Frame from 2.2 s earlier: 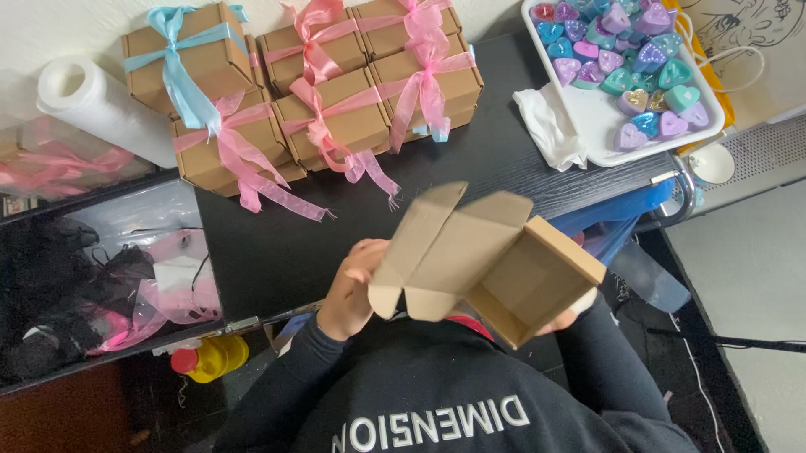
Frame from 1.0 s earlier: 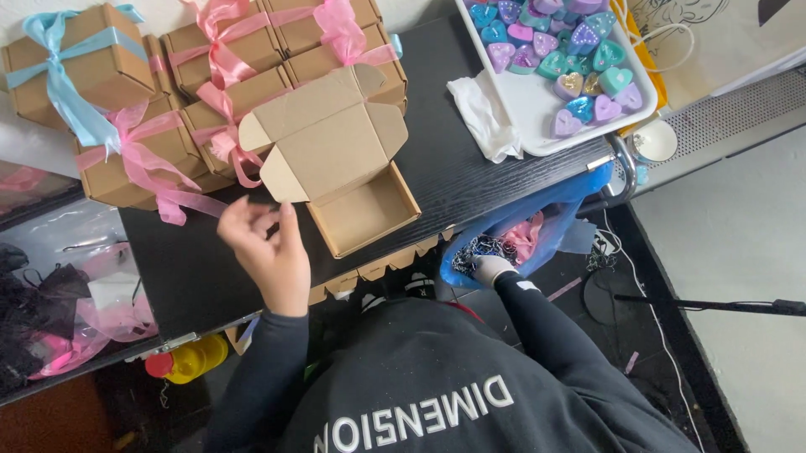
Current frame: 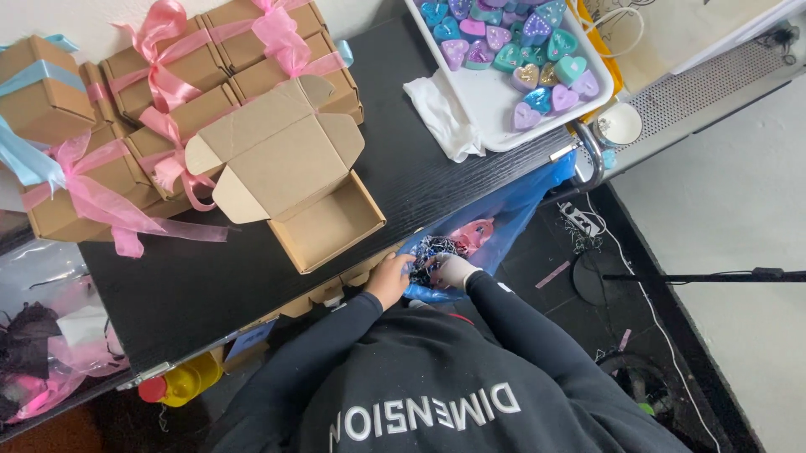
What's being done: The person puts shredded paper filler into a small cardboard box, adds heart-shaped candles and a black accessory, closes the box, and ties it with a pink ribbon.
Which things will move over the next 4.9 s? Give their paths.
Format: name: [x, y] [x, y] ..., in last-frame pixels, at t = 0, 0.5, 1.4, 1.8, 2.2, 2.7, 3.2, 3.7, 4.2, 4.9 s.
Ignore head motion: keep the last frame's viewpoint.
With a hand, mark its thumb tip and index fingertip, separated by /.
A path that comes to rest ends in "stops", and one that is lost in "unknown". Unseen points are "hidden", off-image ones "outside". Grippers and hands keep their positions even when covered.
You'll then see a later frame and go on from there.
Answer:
clump of black, white and blue shredded paper: [431, 257] [420, 260] [420, 248] [412, 254] [425, 243] [437, 239] [430, 243] stops
blue plastic bag: [485, 229] [474, 227] [489, 208] stops
left hand: [405, 276]/[413, 259] [392, 276]/[398, 250] [403, 271]/[397, 256] [406, 270]/[397, 247] [402, 268]/[392, 257] [401, 270]/[390, 248] [415, 269]/[408, 252] [404, 273]/[395, 263] [400, 273]/[392, 259] [424, 273]/[414, 250]
right hand: [433, 282]/[423, 270] [436, 249]/[430, 244] [434, 250]/[431, 228] [406, 263]/[402, 252] [447, 227]/[442, 222] [473, 213]/[456, 205] [444, 220]/[438, 220] [444, 241]/[442, 227] [464, 221]/[467, 218] [430, 229]/[416, 235]

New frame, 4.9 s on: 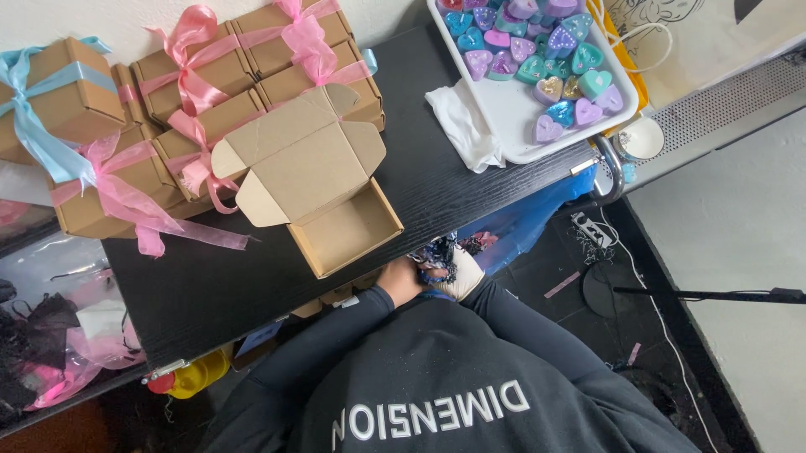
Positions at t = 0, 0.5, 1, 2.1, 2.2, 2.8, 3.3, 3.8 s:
clump of black, white and blue shredded paper: [436, 258] [439, 260] [455, 254] [481, 270] [463, 279] [322, 278] [329, 302] [344, 287]
left hand: [432, 284]/[423, 259] [424, 279]/[418, 271] [419, 277]/[413, 273] [426, 263]/[464, 261] [397, 252]/[453, 253] [328, 277]/[320, 237] [288, 296]/[330, 232] [322, 266]/[358, 228]
right hand: [440, 240]/[427, 246] [463, 265]/[458, 247] [467, 249]/[464, 233] [448, 292]/[460, 254] [432, 291]/[443, 250] [386, 326]/[396, 275] [332, 300]/[302, 268] [330, 296]/[298, 264]

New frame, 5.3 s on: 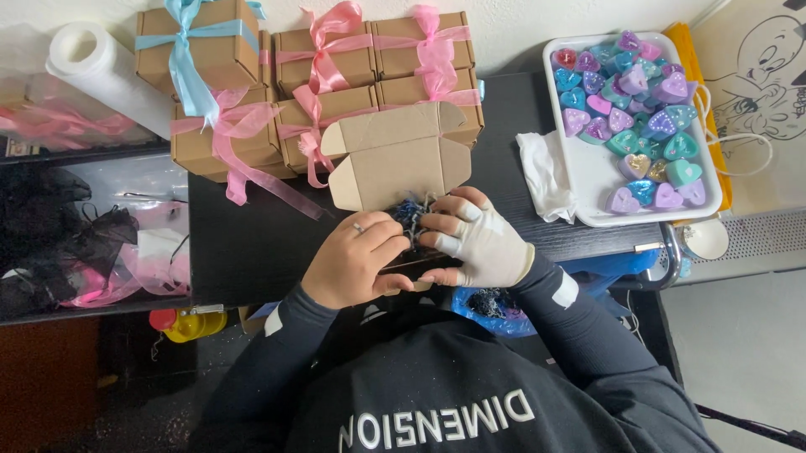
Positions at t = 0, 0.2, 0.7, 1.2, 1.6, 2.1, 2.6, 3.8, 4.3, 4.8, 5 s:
small open cardboard box: [402, 193] [403, 190] [406, 200] [403, 192] [406, 196] [408, 196] [410, 195] [412, 198] [423, 176] [438, 173] [438, 174]
clump of black, white and blue shredded paper: [411, 224] [409, 222] [415, 241] [416, 230] [420, 231] [415, 235] [417, 235] [418, 238] [432, 218] [446, 217] [445, 218]
white wiping tissue: [545, 176] [545, 176] [545, 176] [545, 176] [545, 176] [545, 176] [545, 176] [545, 176] [539, 165] [564, 235] [597, 231]
left hand: [419, 286]/[404, 244] [418, 289]/[401, 247] [398, 289]/[392, 247] [417, 296]/[408, 260] [404, 280]/[408, 247] [402, 284]/[391, 254] [418, 286]/[406, 244] [407, 281]/[395, 250] [443, 265]/[443, 229] [446, 260]/[441, 213] [444, 259]/[436, 212]
right hand: [425, 282]/[425, 240] [421, 287]/[420, 237] [444, 283]/[441, 244] [431, 285]/[438, 251] [440, 277]/[440, 239] [437, 282]/[445, 243] [440, 276]/[447, 245] [446, 275]/[452, 256] [540, 209]/[549, 173] [587, 219]/[583, 224] [616, 193]/[650, 212]

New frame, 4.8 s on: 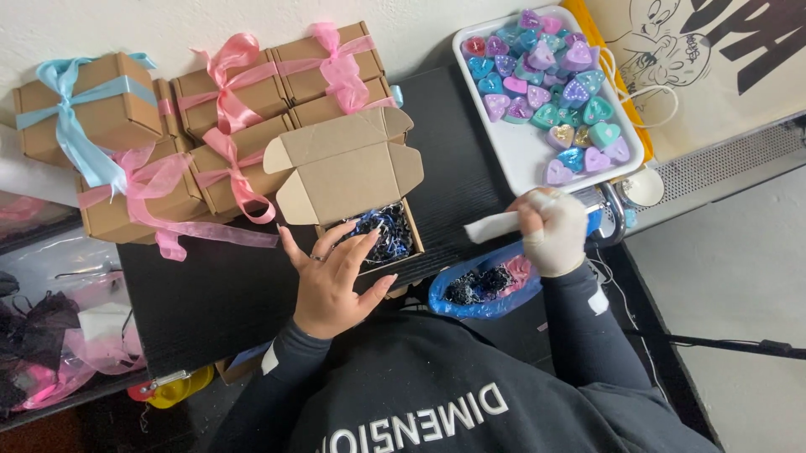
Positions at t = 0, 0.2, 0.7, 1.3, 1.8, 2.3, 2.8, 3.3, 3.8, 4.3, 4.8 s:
small open cardboard box: [358, 196] [357, 198] [356, 198] [354, 201] [356, 201] [354, 200] [341, 203] stops
clump of black, white and blue shredded paper: [383, 234] [381, 236] [379, 238] [381, 239] [383, 237] [382, 235] [343, 244] stops
white wiping tissue: [506, 221] [539, 209] [531, 214] [457, 255] [532, 192] [527, 198] [527, 192] [472, 260] [492, 228] [418, 234] [383, 274]
lilac heart candle: [558, 172] [558, 172] [554, 172] [421, 215] [421, 215] [421, 215] [421, 215] [417, 226] [413, 238] [408, 252] [402, 270]
pale heart candle with gold flakes: [562, 136] [562, 136] [562, 136] [562, 136] [557, 138] [545, 146] [538, 153] [460, 219] [453, 220] stops
left hand: [393, 275]/[374, 233] [391, 276]/[368, 233] [386, 273]/[362, 230] [385, 270]/[366, 229] [388, 270]/[378, 237] [387, 269]/[375, 237] [397, 270]/[392, 245] [433, 237]/[417, 197] [426, 217]/[418, 190] [424, 274]/[392, 223] [413, 297]/[359, 240]
right hand: [518, 204]/[517, 209] [542, 172]/[578, 182] [534, 184]/[572, 182] [442, 225]/[466, 197] [543, 153]/[573, 130] [528, 165]/[552, 162] [528, 157]/[554, 151] [457, 236]/[472, 208] [484, 240]/[499, 197] [431, 267]/[425, 238] [412, 297]/[414, 260]

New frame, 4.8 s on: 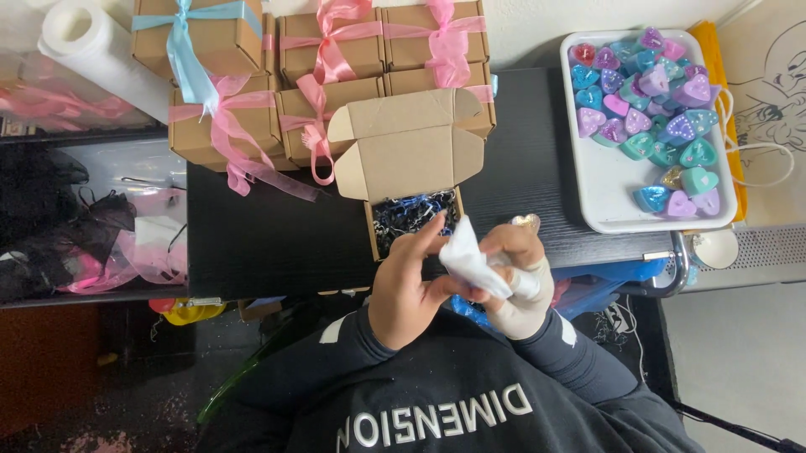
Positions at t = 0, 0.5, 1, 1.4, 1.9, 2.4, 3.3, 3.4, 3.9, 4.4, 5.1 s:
white wiping tissue: [471, 260] [508, 232] [482, 249] [492, 268] [587, 222] [575, 216] [472, 249] [449, 276] [484, 285] [486, 243] [449, 347]
lilac heart candle: [475, 262] [467, 280] [482, 281] [469, 274] [333, 229] [343, 235] stops
pale heart candle with gold flakes: [526, 221] [526, 221] [526, 221] [526, 221] [526, 221] [522, 228] [426, 299] [433, 305] [440, 287] [437, 300] [453, 320]
left hand: [474, 291]/[442, 221] [476, 317]/[474, 255] [484, 299]/[493, 266] [480, 301]/[481, 252] [357, 248]/[331, 210] [361, 256]/[333, 208] [418, 313]/[419, 241] [421, 317]/[420, 237] [435, 301]/[444, 255] [432, 320]/[441, 286] [455, 356]/[461, 300]
right hand: [476, 292]/[484, 256] [510, 248]/[495, 232] [497, 296]/[465, 284] [479, 279]/[466, 293] [514, 250]/[566, 214] [507, 240]/[540, 208] [461, 321]/[455, 270] [453, 329]/[441, 277] [447, 308]/[455, 290] [499, 295]/[473, 255] [474, 330]/[429, 322]

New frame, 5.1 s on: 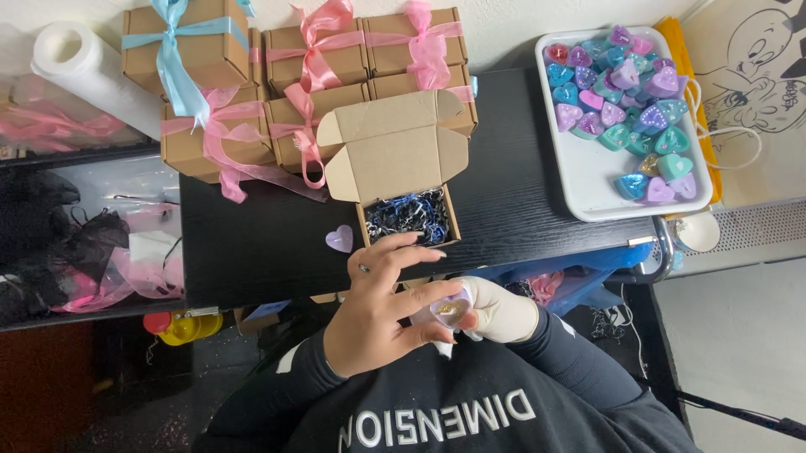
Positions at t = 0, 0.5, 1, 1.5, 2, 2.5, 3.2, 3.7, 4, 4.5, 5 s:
white wiping tissue: [447, 337] [524, 191] [526, 152] [541, 166] stops
pale heart candle with gold flakes: [450, 308] [342, 279] [327, 253] stops
black organza pouch: hidden hidden hidden [75, 248] [101, 230] [94, 243] [223, 321] [274, 303] [296, 312] [392, 332] [394, 348]
left hand: [453, 344]/[456, 289] [364, 293]/[337, 267] [342, 270]/[314, 249] [164, 246]/[156, 243] [118, 230]/[118, 231] [75, 241]/[57, 248] [235, 292]/[209, 299] [217, 261]/[211, 222] [253, 282]/[261, 263] [391, 350]/[374, 343] [404, 336]/[386, 321]
right hand: [471, 318]/[427, 316] [521, 223]/[527, 208] [518, 185]/[531, 183] [478, 213]/[477, 201] [475, 209]/[474, 204] [483, 213]/[476, 205] [306, 314]/[283, 302] [367, 304]/[362, 305] [386, 323]/[389, 313] [409, 335]/[426, 314] [414, 344]/[418, 311]

